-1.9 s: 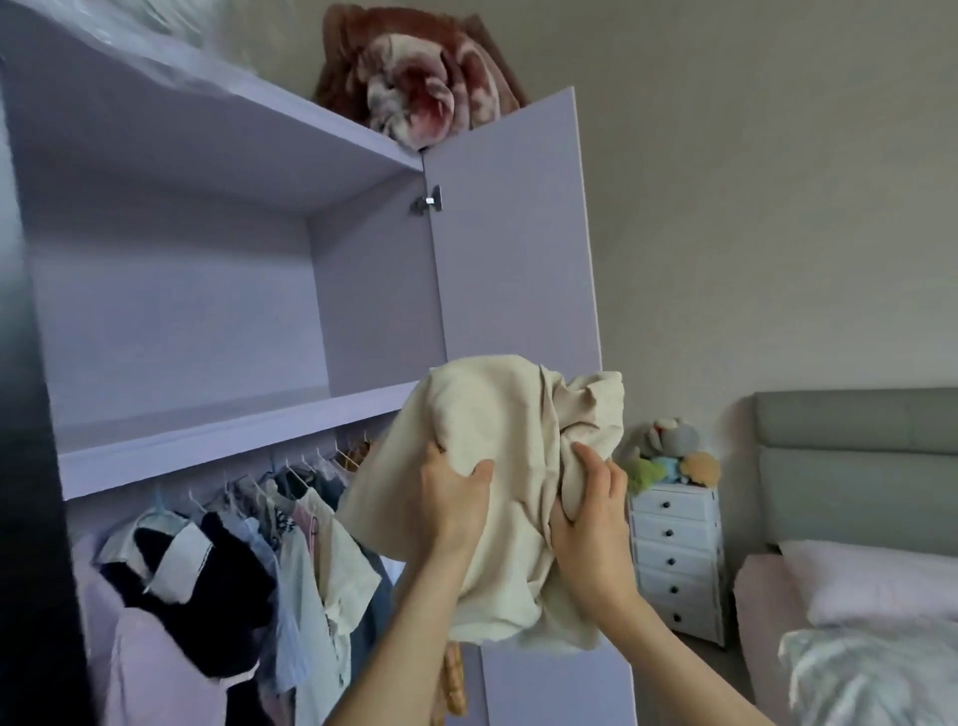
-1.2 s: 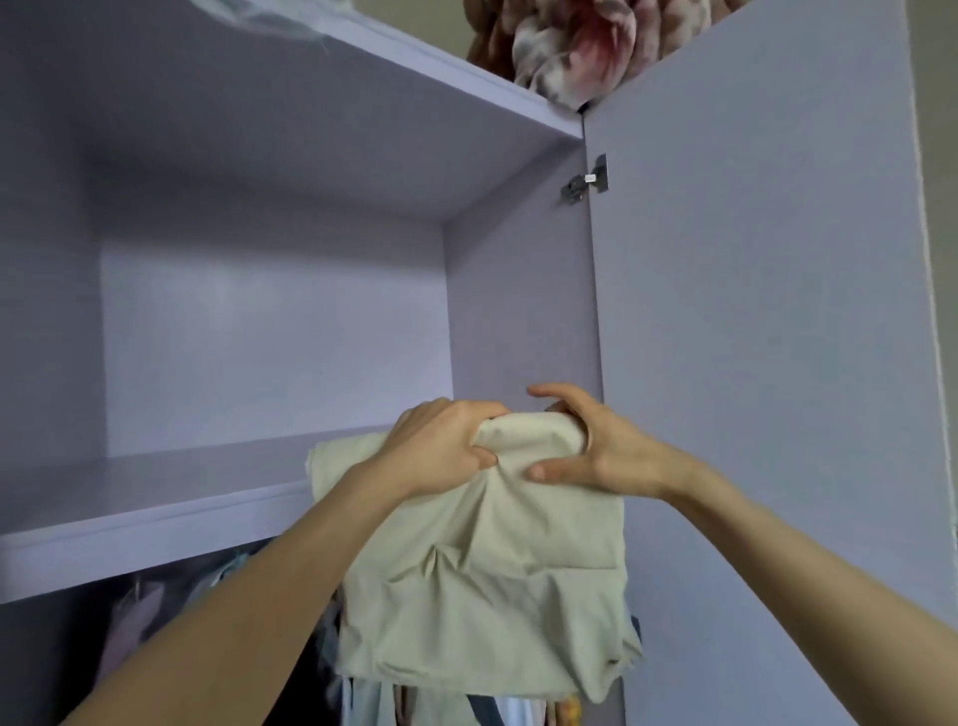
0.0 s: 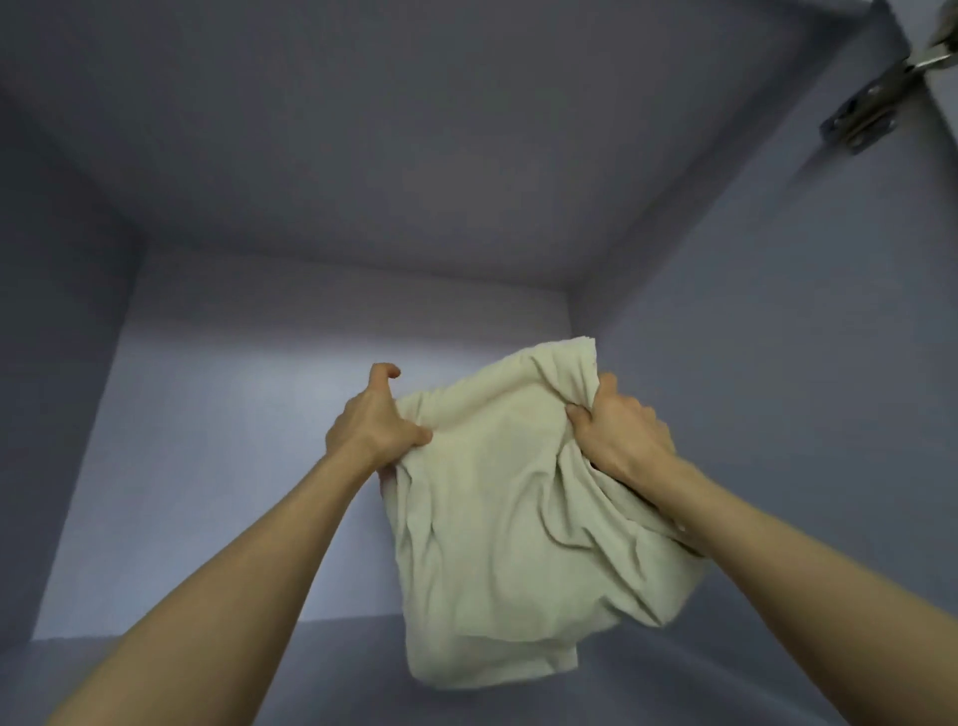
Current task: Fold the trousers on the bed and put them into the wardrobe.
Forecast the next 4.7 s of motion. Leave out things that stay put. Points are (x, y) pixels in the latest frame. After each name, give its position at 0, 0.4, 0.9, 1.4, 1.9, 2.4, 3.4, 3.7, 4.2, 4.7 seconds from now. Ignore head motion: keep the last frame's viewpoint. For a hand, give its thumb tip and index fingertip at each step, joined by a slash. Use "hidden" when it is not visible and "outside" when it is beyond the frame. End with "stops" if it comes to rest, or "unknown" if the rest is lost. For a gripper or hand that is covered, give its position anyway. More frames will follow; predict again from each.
cream folded trousers: (516, 516) (537, 602) (543, 629) (548, 615) (526, 629) (526, 629) hidden hidden hidden hidden
left hand: (426, 431)/(395, 373) (478, 514)/(465, 477) (523, 603)/(515, 569) (535, 609)/(522, 577) (567, 687)/(550, 642) outside unknown
right hand: (577, 402)/(596, 397) (532, 505)/(530, 486) (554, 604)/(558, 573) (558, 602)/(564, 574) (625, 689)/(618, 677) outside unknown

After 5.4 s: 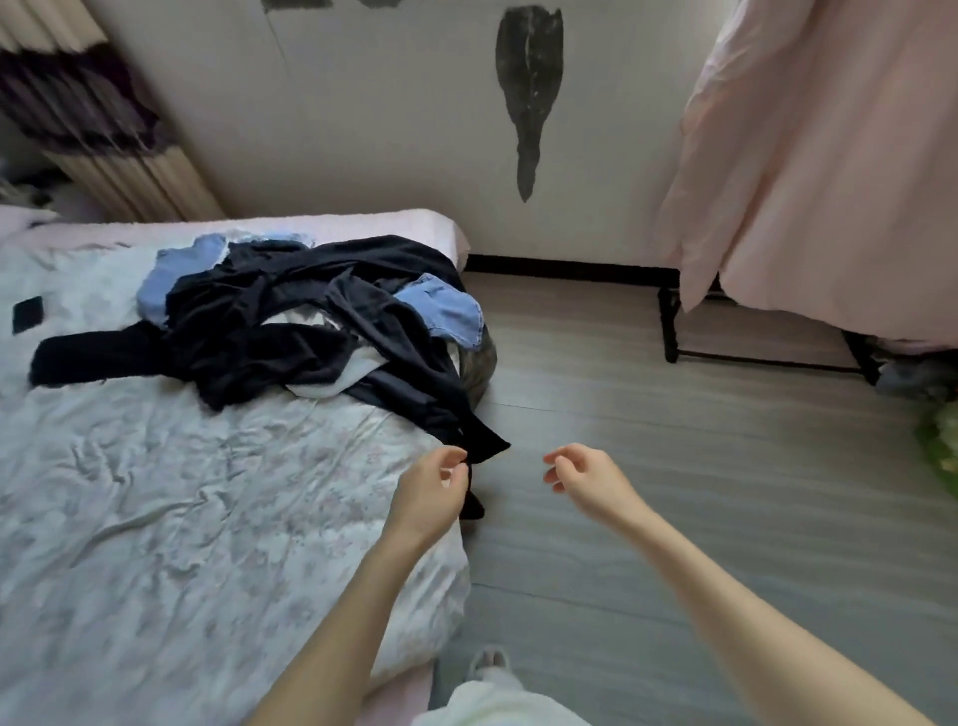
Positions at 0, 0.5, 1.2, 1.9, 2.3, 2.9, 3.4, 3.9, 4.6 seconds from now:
black jeans: (299, 307) (299, 307) (299, 307) (339, 390) (353, 397) (347, 374) (484, 268) (727, 215) (749, 312)
left hand: (459, 461)/(468, 450) (295, 341)/(289, 334) (224, 290)/(220, 293) (296, 386)/(305, 389) (228, 342)/(191, 371) (249, 270)/(245, 277) (482, 120)/(491, 116) outside (789, 70)/(789, 87)
right hand: (559, 460)/(538, 461) (389, 320)/(380, 322) (292, 282)/(281, 252) (344, 350)/(344, 348) (290, 284)/(309, 262) (357, 253)/(367, 268) (615, 143)/(618, 144) outside outside

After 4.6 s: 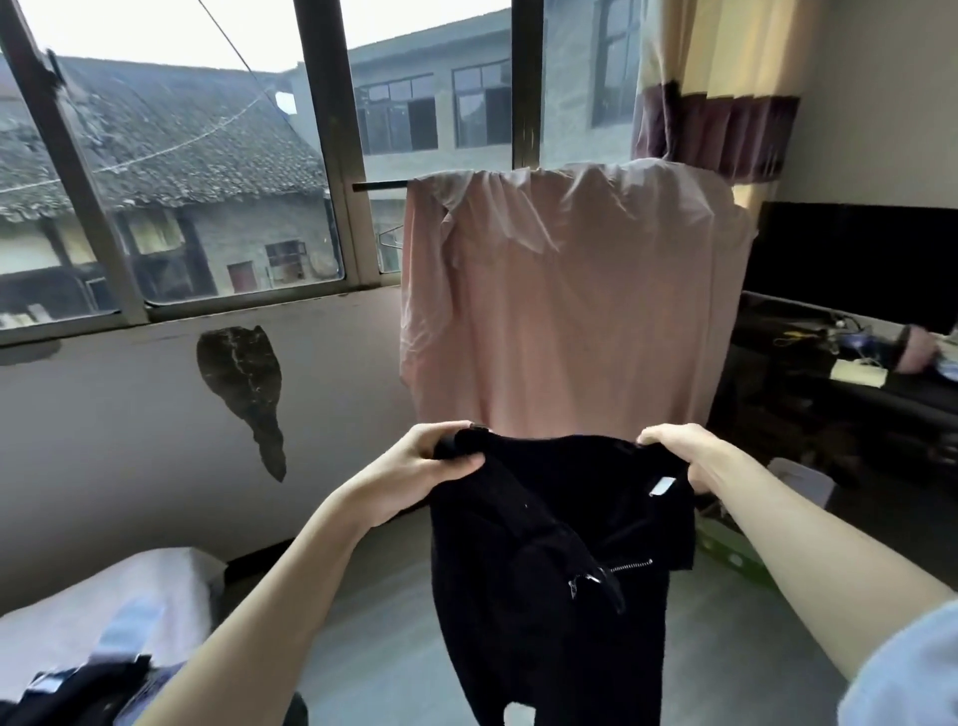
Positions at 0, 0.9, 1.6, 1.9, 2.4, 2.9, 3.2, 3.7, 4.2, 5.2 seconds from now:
black jeans: (554, 584) (442, 643) (501, 632) (485, 624) (443, 620) (437, 596) (457, 586) (489, 621) outside hidden
left hand: (484, 458)/(490, 462) (447, 505)/(442, 489) (483, 497)/(457, 495) (478, 485)/(445, 483) (429, 465)/(390, 473) (378, 443)/(388, 421) (408, 440)/(424, 419) (421, 464)/(428, 453) (84, 685)/outside unknown
right hand: (634, 439)/(644, 444) (483, 481)/(459, 476) (517, 491)/(521, 479) (530, 517)/(524, 484) (516, 517)/(522, 501) (498, 450)/(500, 400) (532, 462)/(511, 418) (508, 436)/(503, 411) (261, 457)/(244, 426) unknown

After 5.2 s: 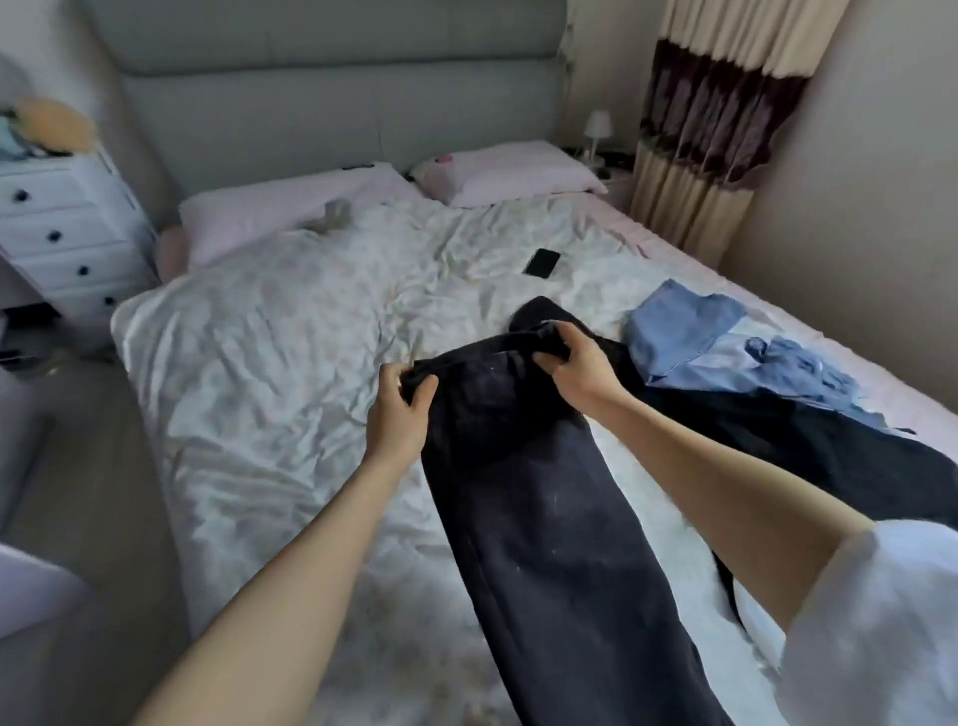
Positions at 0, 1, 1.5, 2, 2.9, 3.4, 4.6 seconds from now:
black jeans: (557, 546) (533, 618) (540, 603) (621, 697) (596, 719) (613, 719) (600, 637)
left hand: (426, 373)/(409, 366) (457, 537)/(419, 512) (463, 461)/(454, 458) (505, 658)/(569, 620) (529, 643)/(502, 607) (522, 624)/(496, 586) (484, 550)/(494, 517)
right hand: (532, 354)/(535, 325) (515, 555)/(511, 527) (534, 489)/(525, 486) (598, 521)/(601, 529) (561, 618)/(549, 580) (567, 589)/(529, 528) (603, 511)/(584, 482)

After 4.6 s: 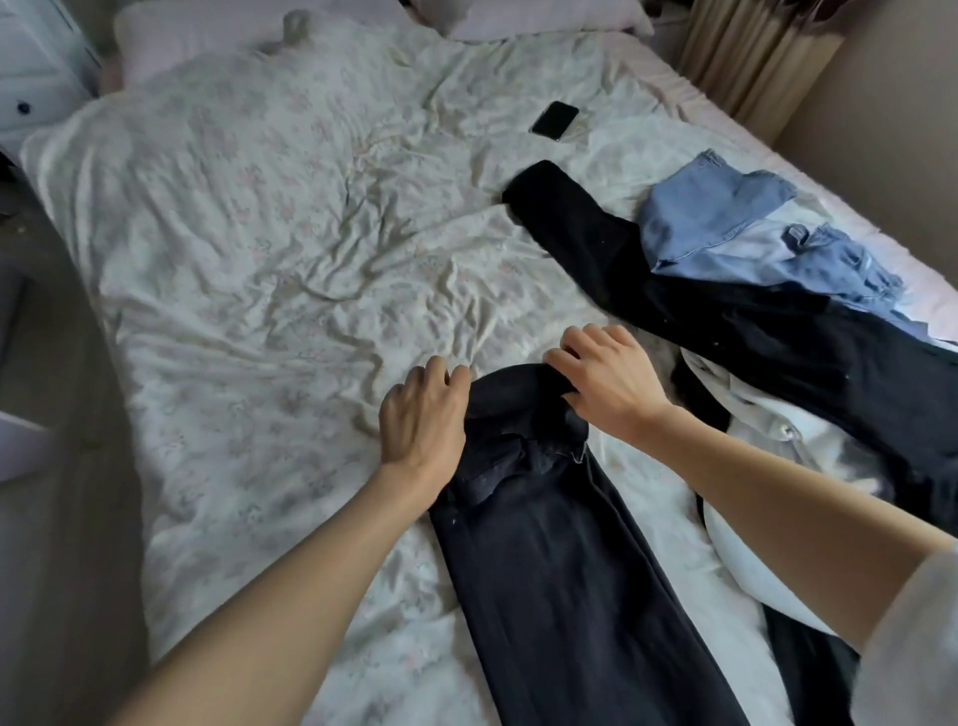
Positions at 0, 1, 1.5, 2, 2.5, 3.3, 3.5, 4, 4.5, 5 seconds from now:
black jeans: (554, 546) (591, 678) (594, 673) (621, 665) (545, 559) (555, 609) (550, 606) (557, 606) (555, 610) (338, 646)
left hand: (433, 442)/(445, 406) (526, 648)/(512, 589) (500, 536)/(474, 495) (526, 570)/(535, 524) (449, 426)/(436, 386) (522, 665)/(523, 611) (516, 551)/(494, 499) (527, 536)/(494, 484) (536, 548)/(532, 517) (274, 621)/(252, 589)
right hand: (584, 410)/(565, 375) (617, 649)/(600, 593) (613, 606)/(590, 562) (607, 516)/(576, 473) (553, 386)/(548, 352) (632, 638)/(618, 598) (572, 583)/(565, 534) (650, 643)/(694, 630) (624, 636)/(654, 633) (395, 624)/(505, 520)

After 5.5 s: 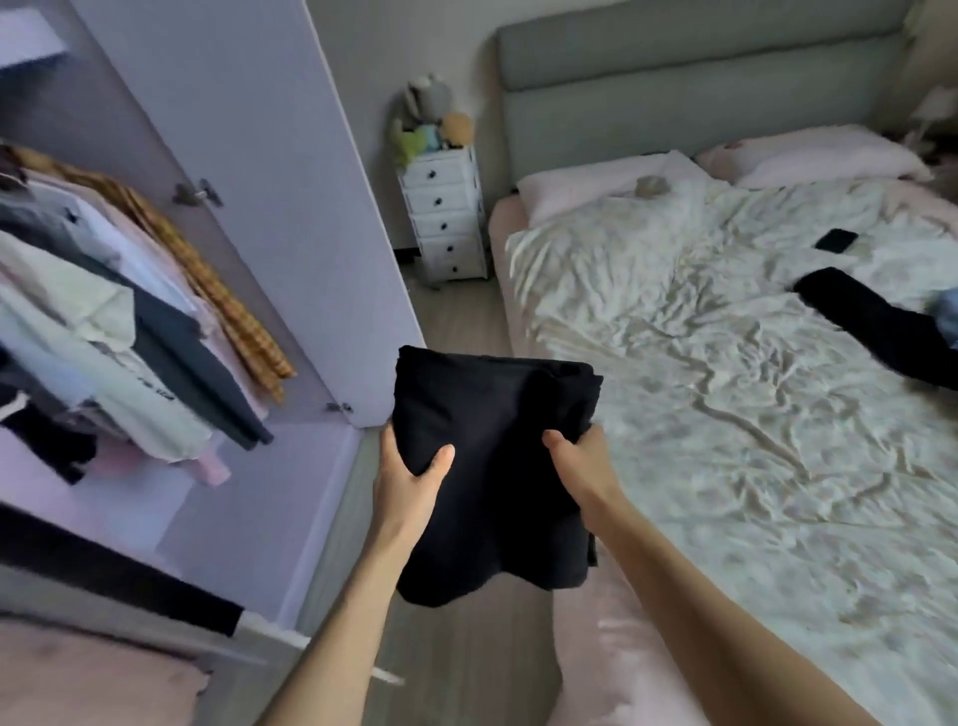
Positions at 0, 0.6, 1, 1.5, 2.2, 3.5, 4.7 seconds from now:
black jeans: (494, 472) (297, 267) (159, 63) outside outside outside hidden
left hand: (450, 443)/(404, 404) (230, 225)/(149, 210) (75, 7)/outside outside outside outside outside
right hand: (546, 436)/(552, 435) (327, 205)/(337, 149) (189, 16)/outside outside outside outside outside

